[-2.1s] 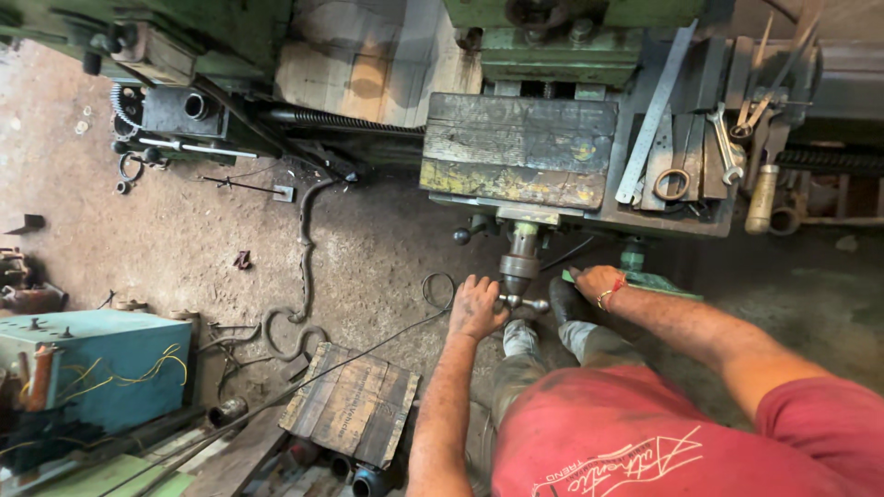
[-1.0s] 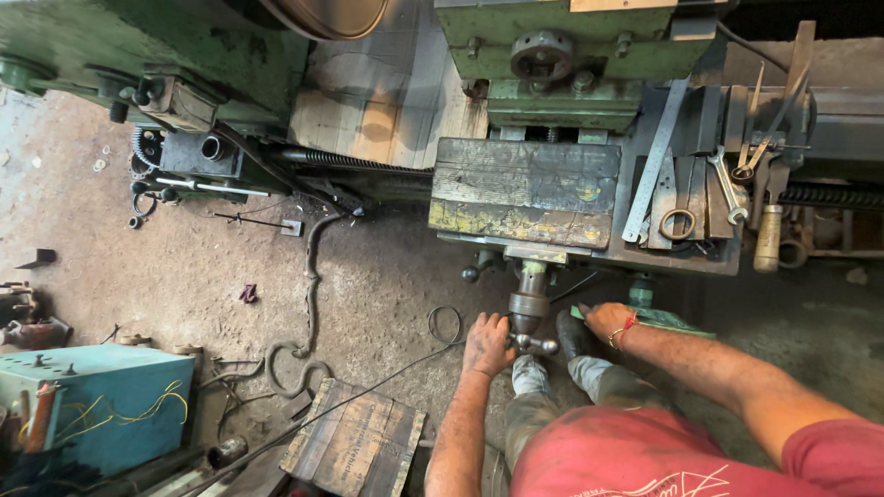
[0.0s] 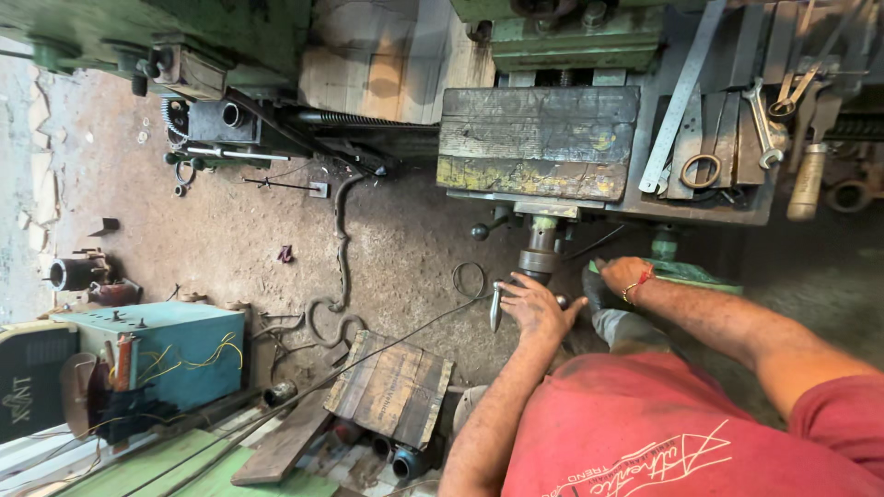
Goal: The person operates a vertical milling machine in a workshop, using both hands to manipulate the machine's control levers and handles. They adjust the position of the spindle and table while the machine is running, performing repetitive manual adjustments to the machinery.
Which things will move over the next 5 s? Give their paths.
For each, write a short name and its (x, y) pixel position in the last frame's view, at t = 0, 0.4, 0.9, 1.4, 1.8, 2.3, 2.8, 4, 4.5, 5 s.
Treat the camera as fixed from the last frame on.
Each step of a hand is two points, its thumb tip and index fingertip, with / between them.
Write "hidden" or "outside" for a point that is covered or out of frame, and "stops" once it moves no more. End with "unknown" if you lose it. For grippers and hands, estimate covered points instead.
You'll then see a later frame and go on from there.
left hand: (584, 302)/(509, 270) (570, 301)/(512, 272) (568, 300)/(514, 273) (564, 302)/(522, 280) (560, 300)/(523, 282) (552, 300)/(522, 282) (552, 297)/(530, 288) (546, 299)/(541, 289) (538, 305)/(539, 295) (537, 306)/(541, 297)

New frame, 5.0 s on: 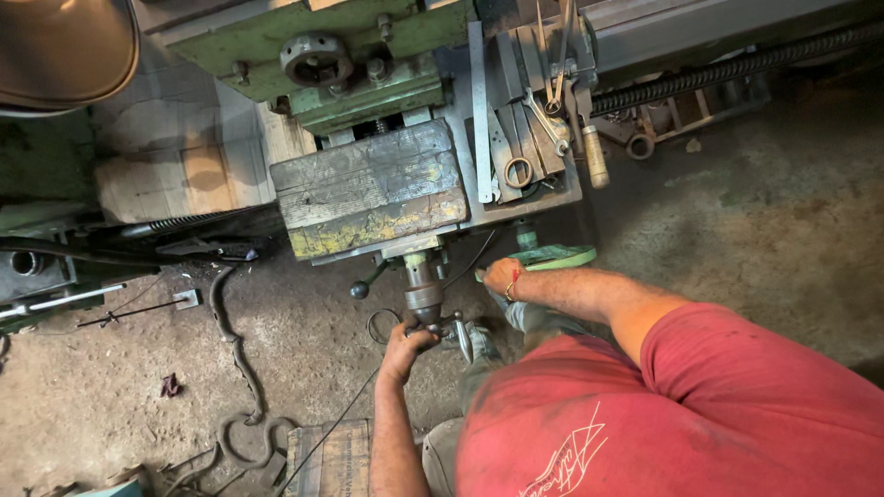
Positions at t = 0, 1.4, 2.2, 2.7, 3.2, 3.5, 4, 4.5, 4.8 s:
steel ball crank handle: (438, 327) (439, 325) (445, 327) (443, 329) (440, 323) (440, 323) (441, 322) (448, 325) (457, 329)
green handwheel: (540, 261) (540, 257) (518, 262) (515, 256) (542, 256) (548, 254) (553, 253) (549, 254) (549, 260)
left hand: (430, 337)/(433, 326) (445, 311)/(417, 326) (446, 320)/(423, 331) (441, 321)/(421, 332) (442, 303)/(407, 311) (464, 306)/(475, 317) (465, 308)/(484, 318) (486, 326)/(425, 323) (497, 325)/(420, 318)

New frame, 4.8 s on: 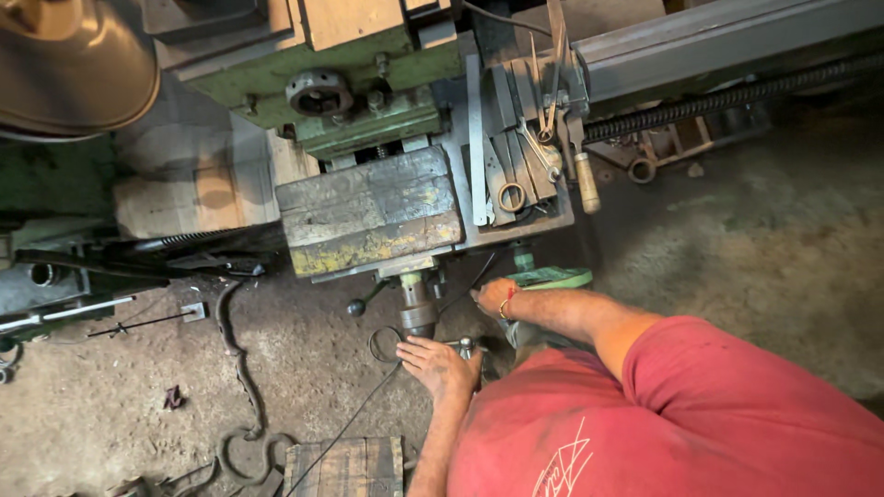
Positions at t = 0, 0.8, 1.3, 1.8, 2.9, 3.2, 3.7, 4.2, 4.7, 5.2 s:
steel ball crank handle: (442, 349) (441, 346) (438, 345) (426, 361) (434, 344) (420, 352) (409, 356) (403, 351) stops
green handwheel: (540, 282) (543, 278) (541, 276) (526, 279) (515, 276) (512, 277) (514, 273) stops
left hand: (482, 347)/(406, 337) (474, 354)/(410, 334) (466, 355)/(410, 331) (449, 370)/(392, 344) (442, 352)/(416, 338) (429, 359)/(408, 342) (420, 364)/(409, 344) stops
right hand: (483, 302)/(479, 295) (484, 295)/(475, 288) (485, 292)/(474, 284) (466, 300)/(467, 296) (471, 298)/(469, 291) (465, 302)/(462, 287) (469, 299)/(463, 285) stops

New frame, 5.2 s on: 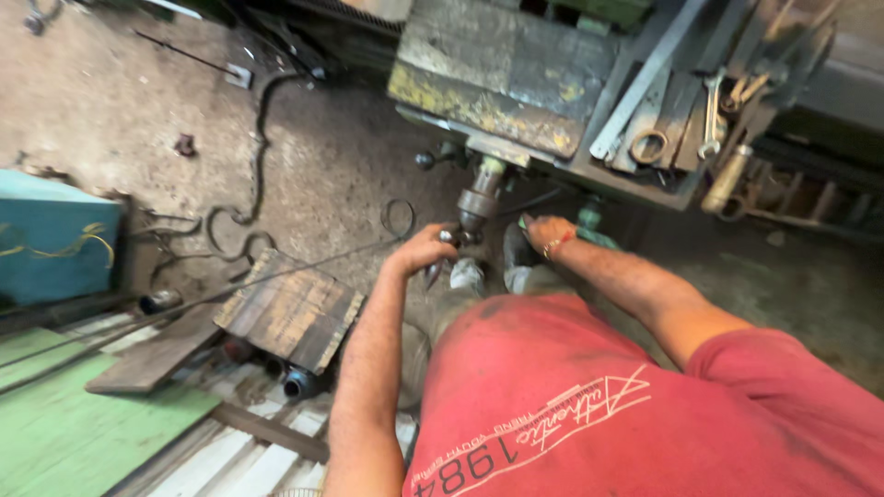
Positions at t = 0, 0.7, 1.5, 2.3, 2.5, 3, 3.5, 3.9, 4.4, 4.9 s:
steel ball crank handle: (452, 237) (463, 233) (463, 237) (470, 233) (470, 233) (472, 235) (469, 234) (467, 237) (467, 241) (446, 232)
left hand: (453, 257)/(465, 236) (460, 237)/(457, 235) (453, 235)/(451, 234) (464, 247)/(457, 227) (465, 246)/(458, 226) (460, 248)/(458, 224) (446, 244)/(456, 218) (447, 248)/(456, 217) (448, 252)/(456, 224) (479, 234)/(439, 213)

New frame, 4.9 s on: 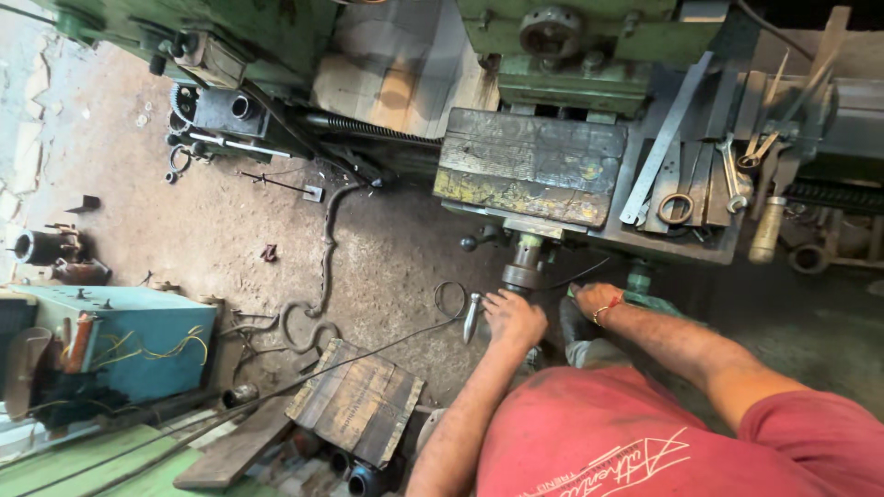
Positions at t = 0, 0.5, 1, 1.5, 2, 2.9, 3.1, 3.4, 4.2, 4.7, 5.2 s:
steel ball crank handle: (503, 305) (506, 303) (510, 303) (516, 308) (517, 312) (518, 313) (515, 311) (512, 311) (515, 315) (519, 317) (528, 315)
green handwheel: (638, 302) (632, 310) (639, 305) (642, 311) (649, 321) (651, 320) (646, 313) (644, 315) (640, 317) (651, 322) (656, 326)
left hand: (535, 306)/(495, 288) (561, 321)/(508, 283) (555, 318)/(501, 278) (546, 321)/(508, 290) (540, 322)/(509, 295) (533, 318)/(510, 298) (529, 313)/(508, 294) (526, 313)/(506, 297) (521, 314)/(511, 299) (522, 315)/(518, 302) (528, 319)/(528, 307)
right hand: (572, 293)/(570, 283) (568, 308)/(573, 293) (571, 299)/(576, 286) (579, 301)/(571, 285) (580, 302)/(577, 294) (584, 304)/(578, 293) (581, 298)/(574, 286) (578, 303)/(573, 294) (577, 304)/(571, 293) (572, 302)/(579, 301) (589, 308)/(584, 296)

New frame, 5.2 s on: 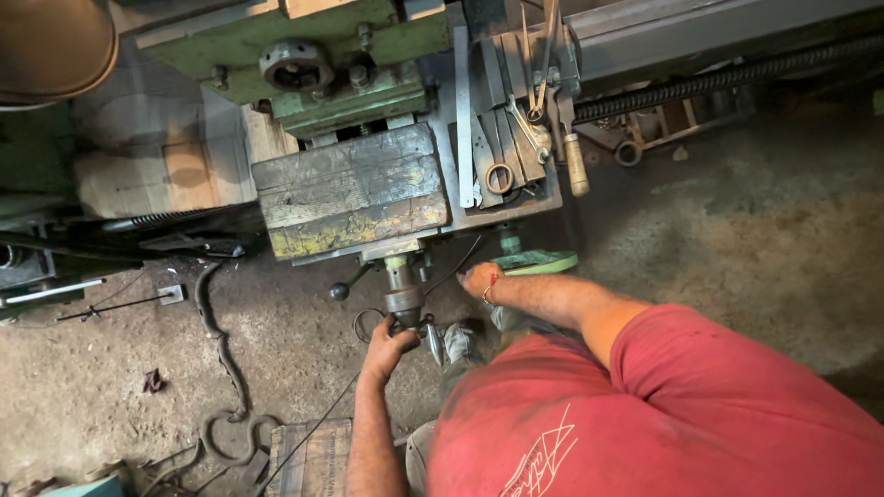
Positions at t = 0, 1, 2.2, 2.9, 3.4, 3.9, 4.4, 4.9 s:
left hand: (414, 334)/(411, 320) (424, 323)/(399, 330) (421, 325)/(396, 331) (420, 319)/(394, 327) (417, 318)/(390, 330) (415, 318)/(391, 329) (414, 316)/(389, 330) (419, 316)/(391, 322)

